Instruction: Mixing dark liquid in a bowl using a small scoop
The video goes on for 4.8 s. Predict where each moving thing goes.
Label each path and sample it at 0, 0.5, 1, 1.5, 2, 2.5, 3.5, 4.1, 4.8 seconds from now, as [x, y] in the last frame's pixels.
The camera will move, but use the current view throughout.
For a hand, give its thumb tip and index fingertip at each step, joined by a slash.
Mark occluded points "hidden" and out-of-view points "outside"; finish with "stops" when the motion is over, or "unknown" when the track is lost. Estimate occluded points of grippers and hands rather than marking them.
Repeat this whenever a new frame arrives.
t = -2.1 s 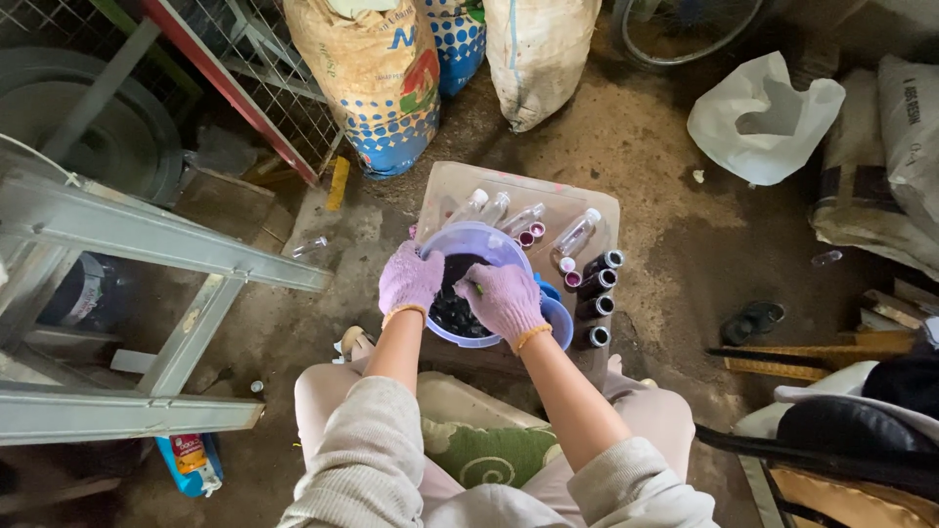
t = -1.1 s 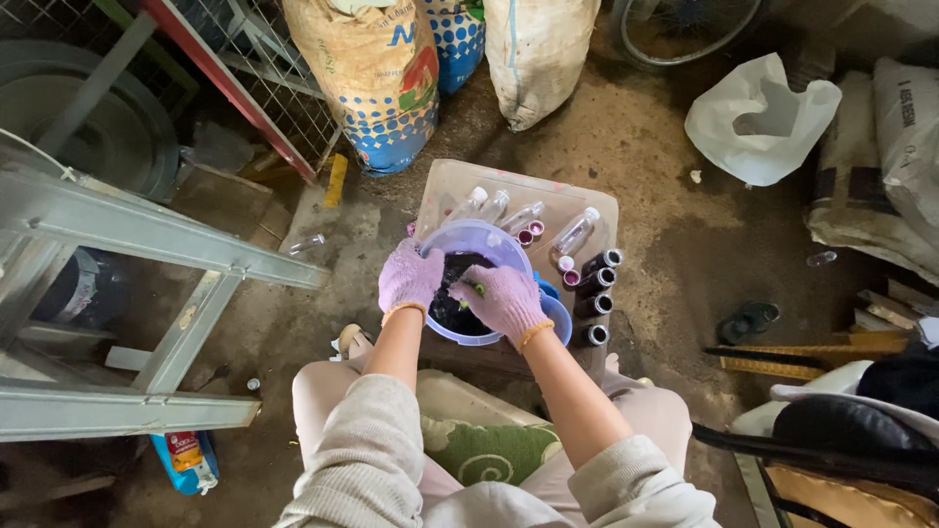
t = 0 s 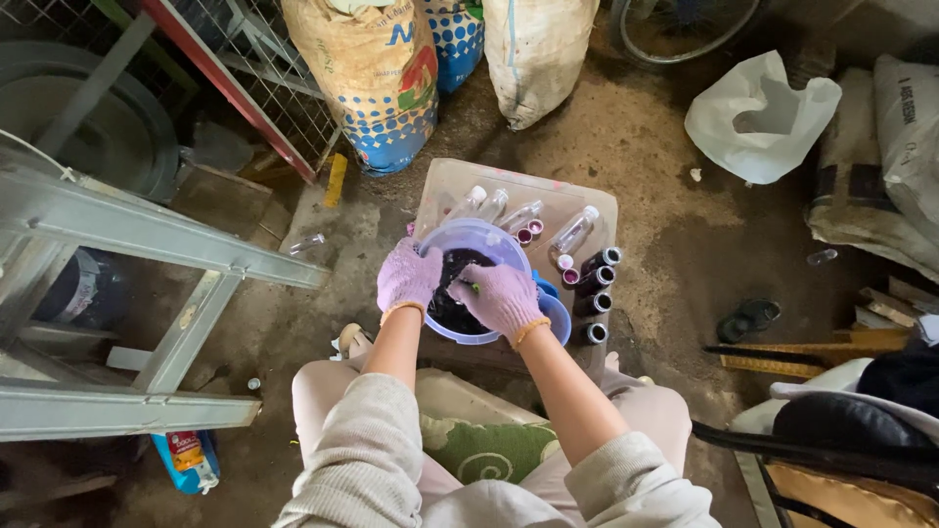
right hand: [455, 287]/[462, 284] [456, 294]/[462, 284] [458, 307]/[468, 300] [455, 288]/[463, 283] [459, 287]/[461, 283] [449, 283]/[475, 300] [455, 273]/[475, 286] [456, 295]/[463, 286] [464, 289]/[469, 281]

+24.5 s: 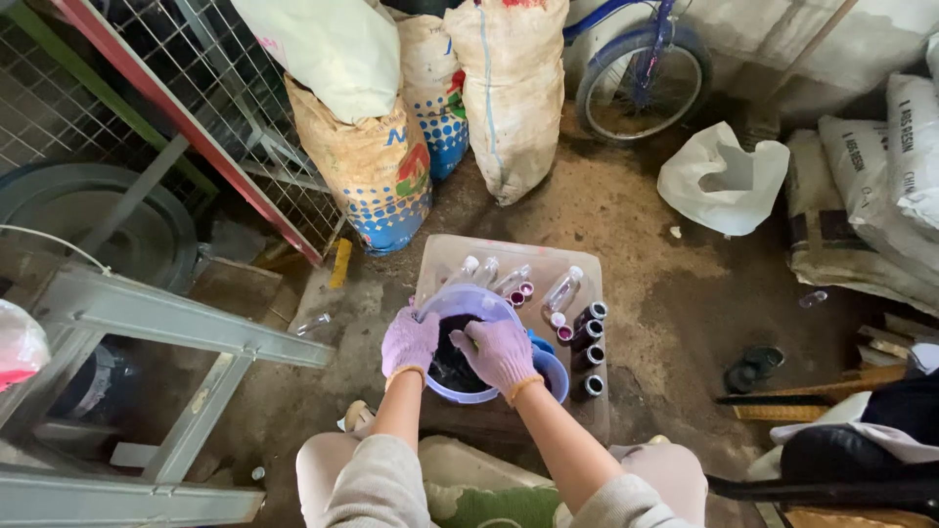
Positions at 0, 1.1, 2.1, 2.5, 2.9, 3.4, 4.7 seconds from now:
right hand: [456, 337]/[475, 343] [458, 340]/[476, 345] [458, 343]/[475, 347] [453, 339]/[468, 341] [455, 339]/[472, 342] [453, 359]/[459, 350] [448, 350]/[461, 348]

